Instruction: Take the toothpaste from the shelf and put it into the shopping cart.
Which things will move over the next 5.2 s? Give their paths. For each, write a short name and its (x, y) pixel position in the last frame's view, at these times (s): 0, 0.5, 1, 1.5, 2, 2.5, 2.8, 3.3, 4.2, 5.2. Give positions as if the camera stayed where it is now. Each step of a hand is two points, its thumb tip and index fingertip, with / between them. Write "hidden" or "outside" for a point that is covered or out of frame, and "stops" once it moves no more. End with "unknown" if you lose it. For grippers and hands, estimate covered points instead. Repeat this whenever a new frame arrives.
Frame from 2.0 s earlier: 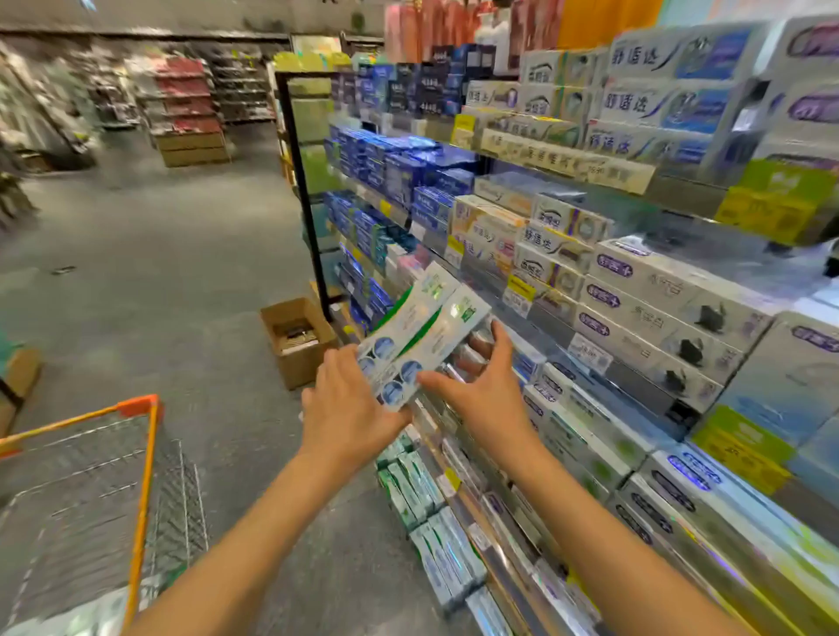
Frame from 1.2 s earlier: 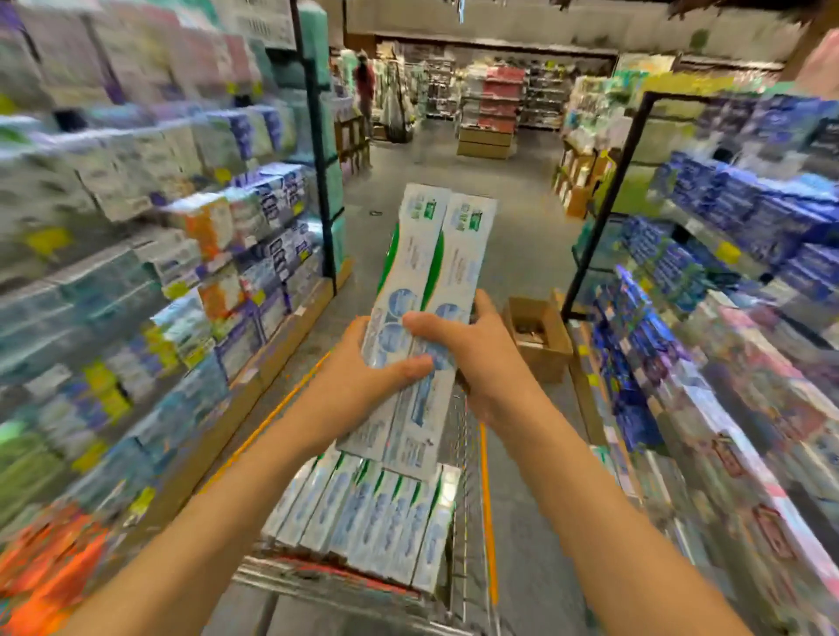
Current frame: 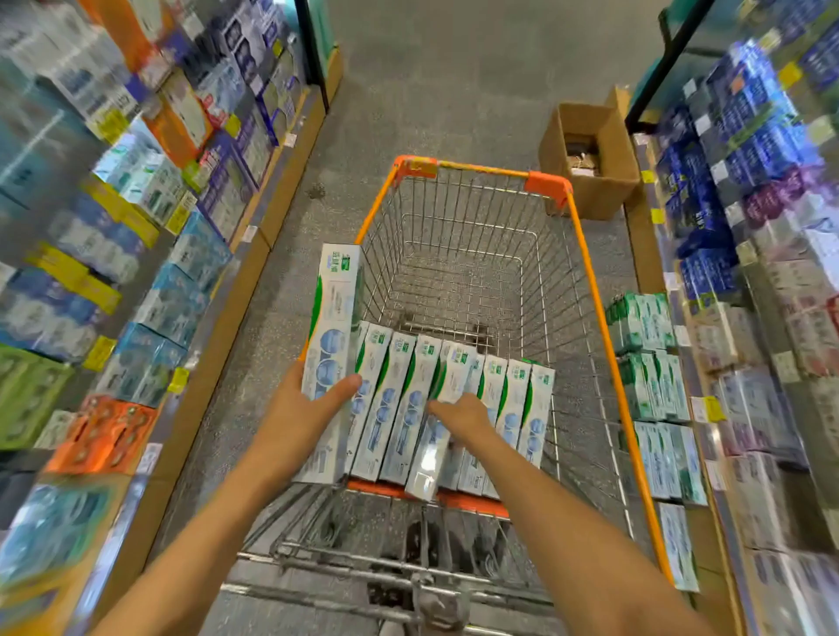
white and green toothpaste box: (330, 361) (346, 382) (484, 346) (462, 419) (460, 422) hidden hidden hidden hidden hidden
left hand: (362, 376)/(341, 346) (380, 389)/(350, 354) (512, 412)/(478, 332) (349, 389)/(327, 349) (353, 415)/(345, 374) (718, 482)/(724, 408) outside outside (751, 553)/(756, 546) (647, 532)/(680, 535)
right hand: (429, 406)/(437, 415) (416, 414)/(461, 388) (464, 341)/(477, 330) (444, 406)/(490, 393) (439, 411)/(471, 421) outside unknown

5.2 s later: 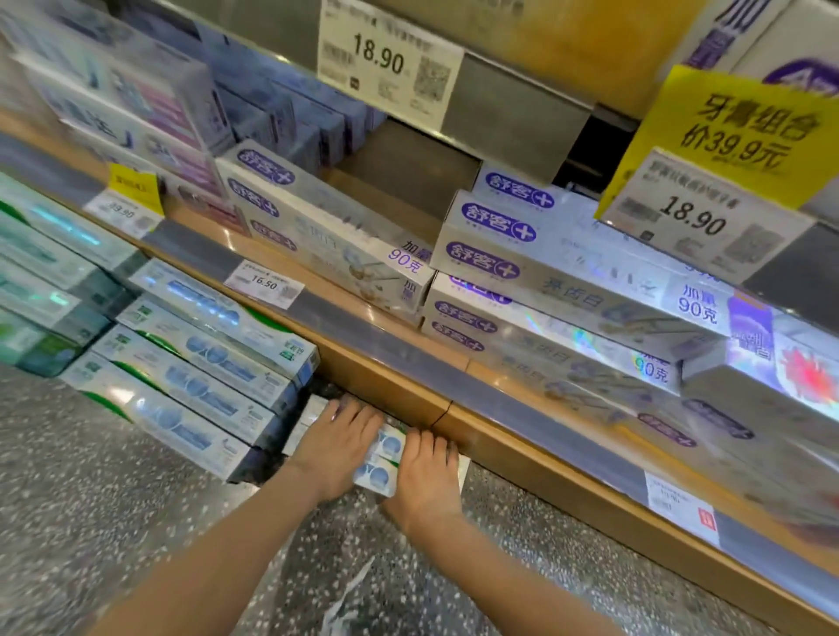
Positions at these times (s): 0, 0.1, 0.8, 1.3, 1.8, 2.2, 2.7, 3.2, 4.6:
left hand: (336, 488)/(367, 420) (365, 477)/(387, 410) unknown
right hand: (373, 554)/(410, 467) (381, 570)/(420, 481) unknown

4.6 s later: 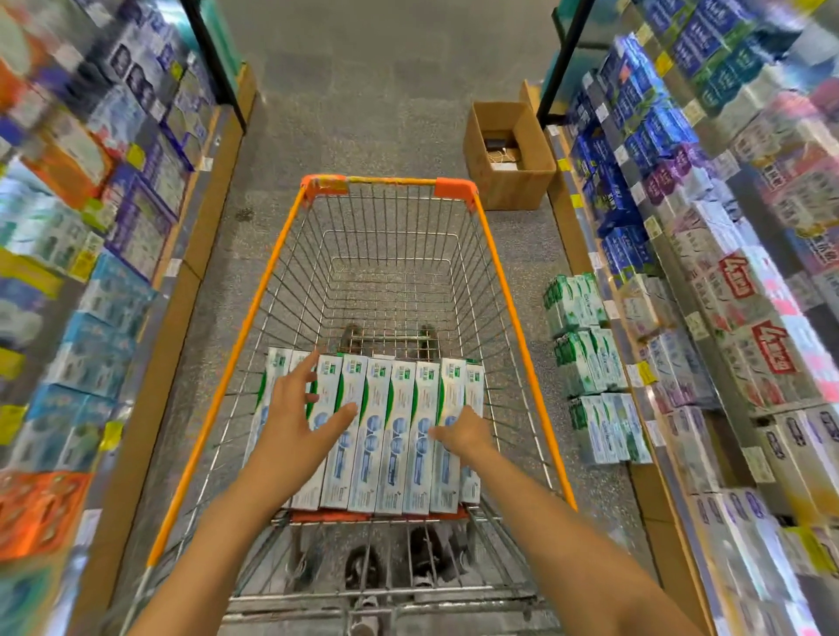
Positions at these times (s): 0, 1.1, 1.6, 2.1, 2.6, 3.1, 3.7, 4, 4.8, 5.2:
white and green toothpaste box: (593, 430) (593, 430) (593, 430) (593, 430) (593, 430) (588, 427) (631, 427) (786, 344) outside (740, 531)
white and green toothpaste box: (608, 429) (608, 429) (608, 429) (608, 429) (608, 429) (602, 427) (646, 421) (795, 320) outside outside
left hand: (353, 399)/(321, 342) outside outside (779, 424)/(767, 404) (614, 436)/(635, 413) (590, 425)/(607, 418) (621, 420)/(646, 407) (774, 355)/(777, 317) outside outside/(703, 489)
right hand: (427, 424)/(465, 408) outside outside outside (634, 450)/(645, 446) (587, 441)/(614, 436) (630, 464)/(659, 436) (794, 375)/outside outside outside/(646, 438)

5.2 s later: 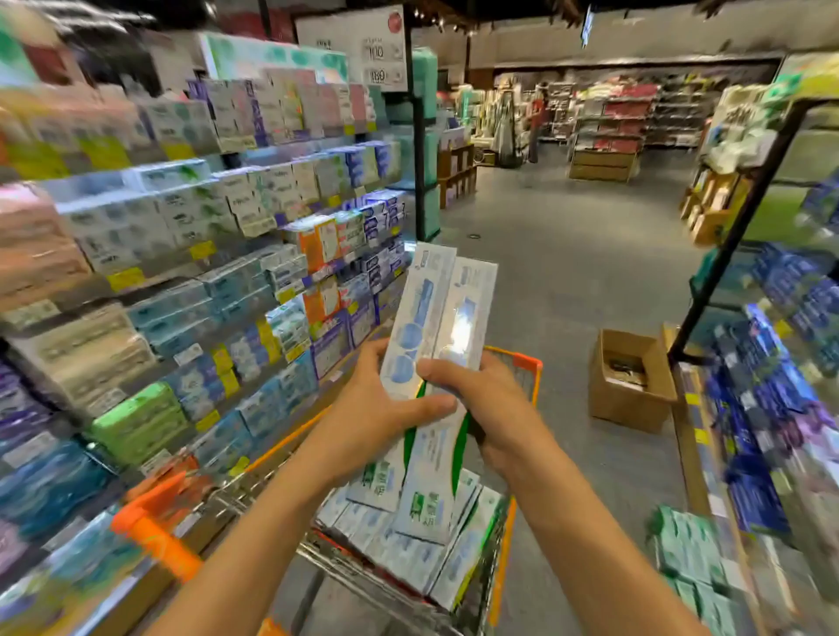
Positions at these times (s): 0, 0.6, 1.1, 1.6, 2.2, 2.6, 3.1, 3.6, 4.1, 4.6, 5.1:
white and green toothpaste box: (447, 397) (480, 453) (464, 520) (457, 527) (455, 528) (438, 443) (461, 523) stops
white and green toothpaste box: (404, 371) (352, 381) (346, 374) (336, 381) (318, 374) (334, 373) (318, 386) (332, 394) (324, 371) (328, 384) (315, 417)
left hand: (449, 393)/(411, 340) (388, 403)/(381, 380) (359, 404)/(352, 390) (354, 413)/(345, 401) (341, 411)/(332, 404) (353, 404)/(344, 397) (335, 413)/(326, 409) (348, 432)/(343, 415) (358, 428)/(347, 406) (297, 392)/(301, 384) (300, 401)/(308, 394)
right hand: (408, 370)/(419, 346) (478, 433)/(479, 442) (455, 504)/(480, 508) (456, 505)/(487, 519) (437, 522)/(462, 538) (436, 461)/(447, 450) (474, 533)/(457, 513) (470, 537)/(453, 513) (327, 394)/(337, 412) (355, 427)/(338, 420) (323, 458)/(314, 446)

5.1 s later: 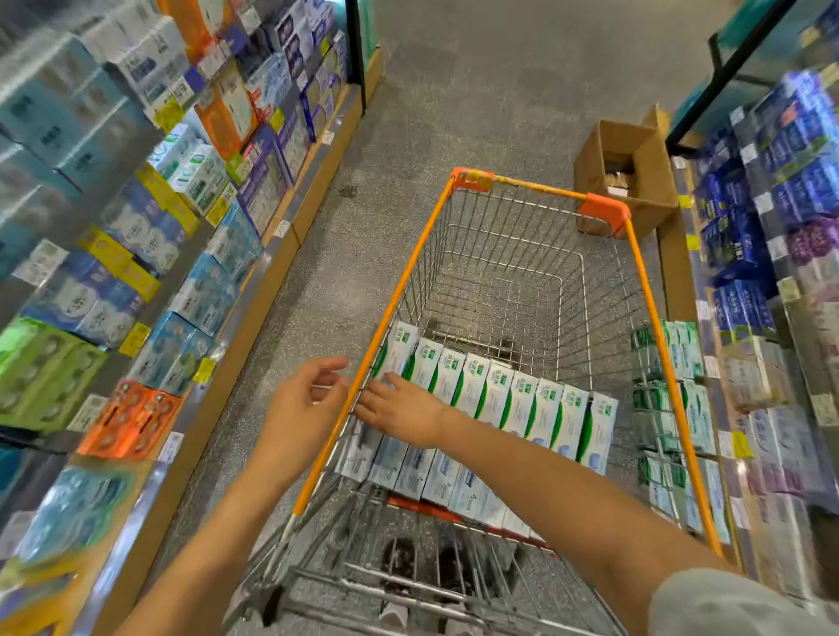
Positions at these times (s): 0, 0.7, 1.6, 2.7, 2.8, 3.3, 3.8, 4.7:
white and green toothpaste box: (719, 502) (719, 502) (719, 502) (705, 497) (703, 498) (691, 500) (687, 501) outside
white and green toothpaste box: (699, 497) (699, 497) (699, 497) (691, 491) (685, 488) (681, 489) (681, 492) outside
left hand: (346, 377)/(352, 358) outside outside (692, 490)/(692, 495) (693, 494)/(672, 488) (692, 495)/(686, 493) (688, 484)/(692, 492) outside
right hand: (383, 420)/(360, 401) outside outside (686, 516)/(706, 499) (692, 513)/(714, 504) (689, 500)/(696, 498) (679, 500)/(683, 492) outside

